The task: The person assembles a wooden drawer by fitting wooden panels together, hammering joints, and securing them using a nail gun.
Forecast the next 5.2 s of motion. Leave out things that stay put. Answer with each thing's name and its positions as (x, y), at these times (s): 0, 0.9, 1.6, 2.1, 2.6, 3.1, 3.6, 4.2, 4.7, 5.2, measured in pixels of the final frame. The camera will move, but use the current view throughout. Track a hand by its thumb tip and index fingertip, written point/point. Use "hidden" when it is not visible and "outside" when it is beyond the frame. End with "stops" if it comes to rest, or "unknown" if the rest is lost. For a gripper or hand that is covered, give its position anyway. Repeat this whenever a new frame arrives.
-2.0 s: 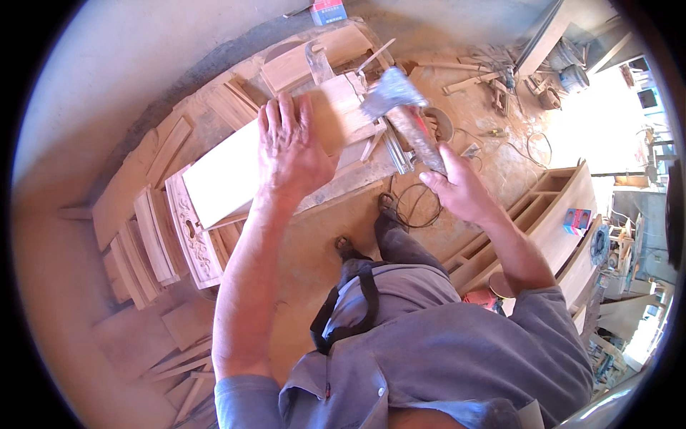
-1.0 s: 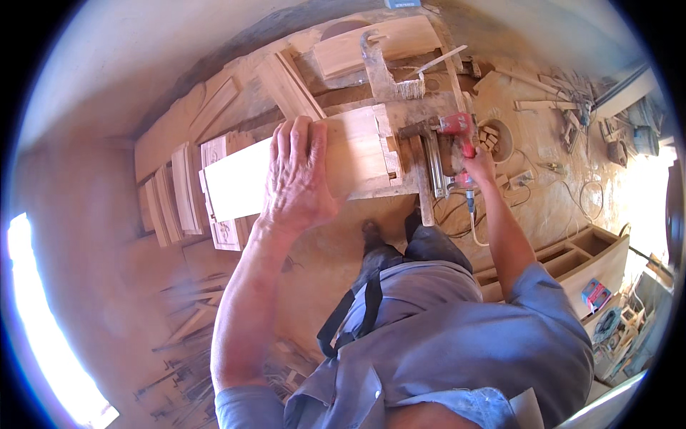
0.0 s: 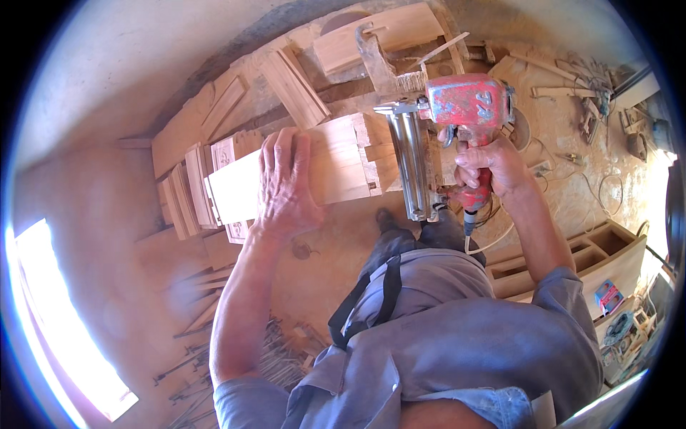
red pneumatic nail gun: (452, 134) (448, 139) (448, 150) (445, 160) (447, 160) (451, 169) (456, 188) (457, 191) (463, 160) (448, 140)
right hand: (460, 158)/(447, 137) (457, 167)/(441, 148) (461, 178)/(443, 161) (458, 191)/(443, 173) (458, 191)/(444, 176) (460, 201)/(447, 182) (463, 218)/(449, 196) (460, 222)/(449, 199) (466, 186)/(456, 167) (457, 166)/(441, 145)

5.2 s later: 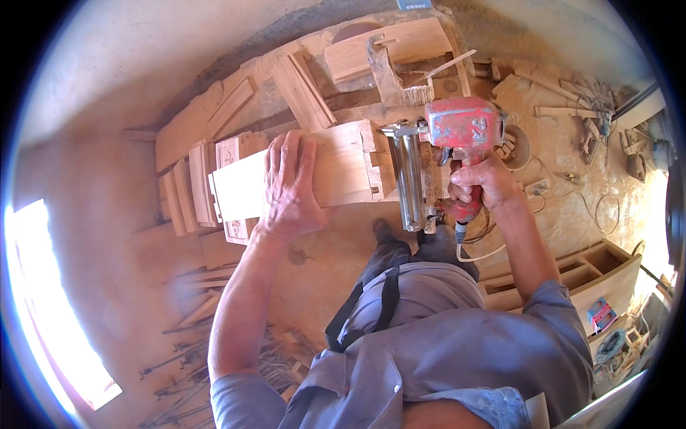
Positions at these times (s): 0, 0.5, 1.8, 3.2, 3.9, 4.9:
wooden drawer: (303, 172) (302, 172) (296, 173) (290, 178) (294, 174) (294, 173)
hatchet-style hammer with wooden handle: hidden hidden (427, 181) (374, 241) (391, 249) (355, 171)
red pneumatic nail gun: (450, 152) (446, 150) (422, 160) stops
left hand: (328, 196)/(314, 141) (328, 197)/(313, 140) (333, 189)/(313, 137) (340, 179)/(316, 138) stops
right hand: (457, 178)/(443, 157) (456, 179)/(443, 159) (430, 186)/(438, 171) (435, 233)/(444, 228) (414, 234)/(422, 232) (428, 174)/(434, 164)

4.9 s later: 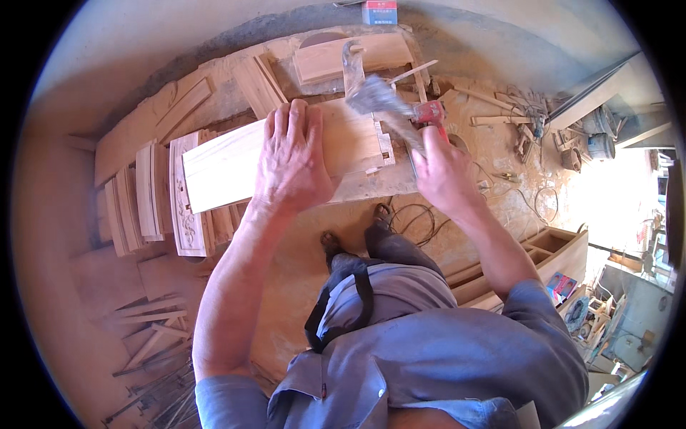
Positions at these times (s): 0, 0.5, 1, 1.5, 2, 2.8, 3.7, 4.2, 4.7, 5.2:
wooden drawer: (284, 153) (285, 155) (285, 155) (283, 153) (285, 152) (291, 146) (293, 160) (299, 125) (306, 143) (334, 147)
hatchet-style hammer with wooden handle: (399, 120) (402, 115) (397, 115) (393, 109) (408, 110) (391, 167) hidden hidden (404, 166) (404, 166)
left hand: (328, 166)/(318, 110) (327, 166)/(314, 107) (328, 167)/(315, 106) (327, 167)/(314, 106) (326, 168)/(316, 106) (320, 185)/(321, 157) (179, 192)/(186, 179) (175, 97)/(204, 98) (370, 88)/(356, 75) (379, 122)/(382, 88)
right hand: (419, 153)/(427, 141) (416, 150)/(426, 139) (418, 148)/(424, 135) (416, 146)/(424, 137) (417, 148)/(427, 129) (393, 170)/(393, 167) (384, 180)/(387, 157) (388, 163)/(399, 145) (332, 179)/(325, 180) (371, 178)/(389, 152)

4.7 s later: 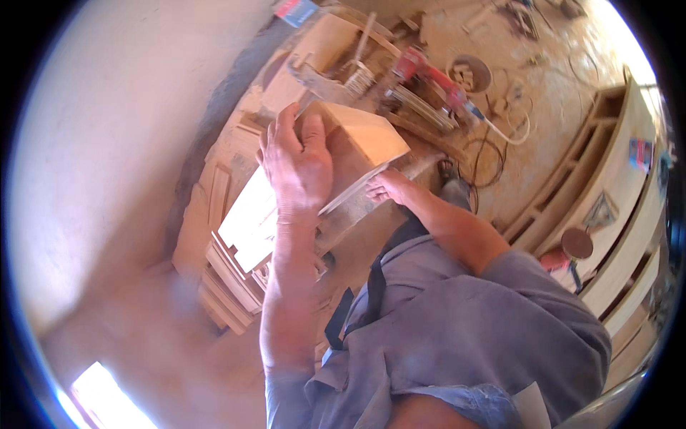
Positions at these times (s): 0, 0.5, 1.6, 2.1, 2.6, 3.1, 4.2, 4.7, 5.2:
wooden drawer: (316, 177) (330, 178) (305, 184) (307, 187) (304, 207) (310, 202) (282, 218) (280, 221) (278, 224)
red pneumatic nail gun: (427, 86) (427, 86) (418, 87) (429, 88) (456, 187) (434, 213) (426, 190) (399, 171) (395, 167)
left hand: (308, 117)/(295, 109) (339, 141)/(318, 109) (310, 164)/(289, 136) (332, 171)/(302, 131) (343, 177)/(317, 130) (332, 177)/(311, 126) (342, 171)/(308, 109) (349, 168)/(312, 103) (347, 167)/(309, 101)
right hand: (369, 179)/(365, 182) (393, 167)/(392, 133) (436, 104)/(433, 80) (450, 82)/(449, 75) (455, 202)/(462, 193) (432, 238)/(438, 229) (425, 223)/(431, 208) (372, 237)/(397, 219) (351, 245)/(381, 225)

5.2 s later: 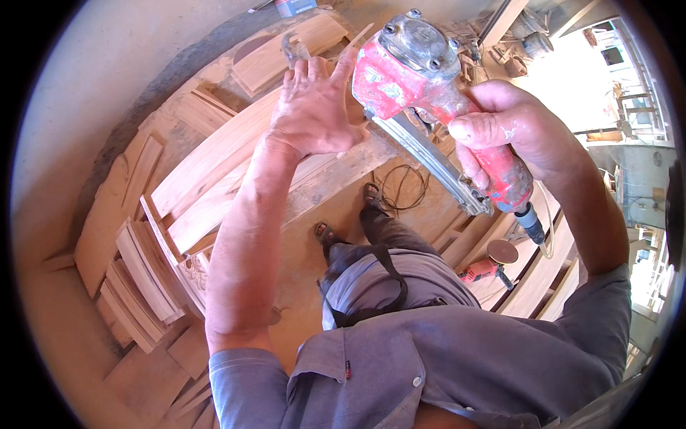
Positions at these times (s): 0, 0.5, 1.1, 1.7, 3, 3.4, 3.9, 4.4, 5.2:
wooden drawer: (252, 172) (259, 163) (302, 126) (290, 133) (269, 159) stops
red pneumatic nail gun: (437, 105) (472, 102) (434, 172) (428, 153) (400, 26) (398, 25) (406, 31) (406, 49) (425, 65)
left hand: (355, 119)/(346, 49) (334, 102)/(332, 43) (313, 74)/(303, 73) (300, 80)/(279, 77) (315, 83)/(300, 33) (306, 76)/(292, 29) (306, 77)/(292, 33) (303, 79)/(292, 32) (301, 75)/(291, 28)
right hand: (452, 122)/(449, 131) (492, 120)/(483, 129) (441, 185)/(434, 182) (446, 166)/(444, 168) (420, 23)/(429, 54) (420, 21)/(428, 51) (436, 24)/(432, 52) (432, 50)/(439, 76) (460, 73)/(460, 94)

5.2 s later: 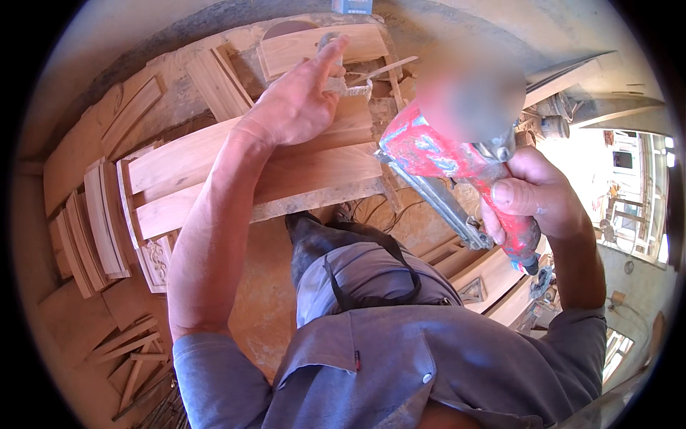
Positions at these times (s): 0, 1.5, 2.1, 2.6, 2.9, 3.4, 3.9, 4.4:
wooden drawer: (255, 168) (291, 157) (274, 156) (256, 158) (257, 166) (299, 217) (282, 246) (301, 255)
hatchet-style hammer with wooden handle: (389, 188) (366, 161) (366, 156) (388, 96) (388, 139) (375, 190) (368, 178) hidden
red pneumatic nail gun: (461, 156) (394, 129) stops
left hand: (326, 92)/(338, 35) (297, 88)/(291, 71) (294, 70)/(285, 54) (298, 66)/(290, 39) (302, 65)/(292, 45) (314, 236)/(299, 187) (330, 324)/(320, 302) (188, 281)/(185, 253)
right hand: (491, 185)/(477, 194) (377, 192)/(378, 167) (381, 192)/(385, 181) (430, 137)/(436, 121) (429, 177)/(438, 159) (371, 211)/(376, 212) (337, 212)/(336, 194) (414, 139)/(408, 128)

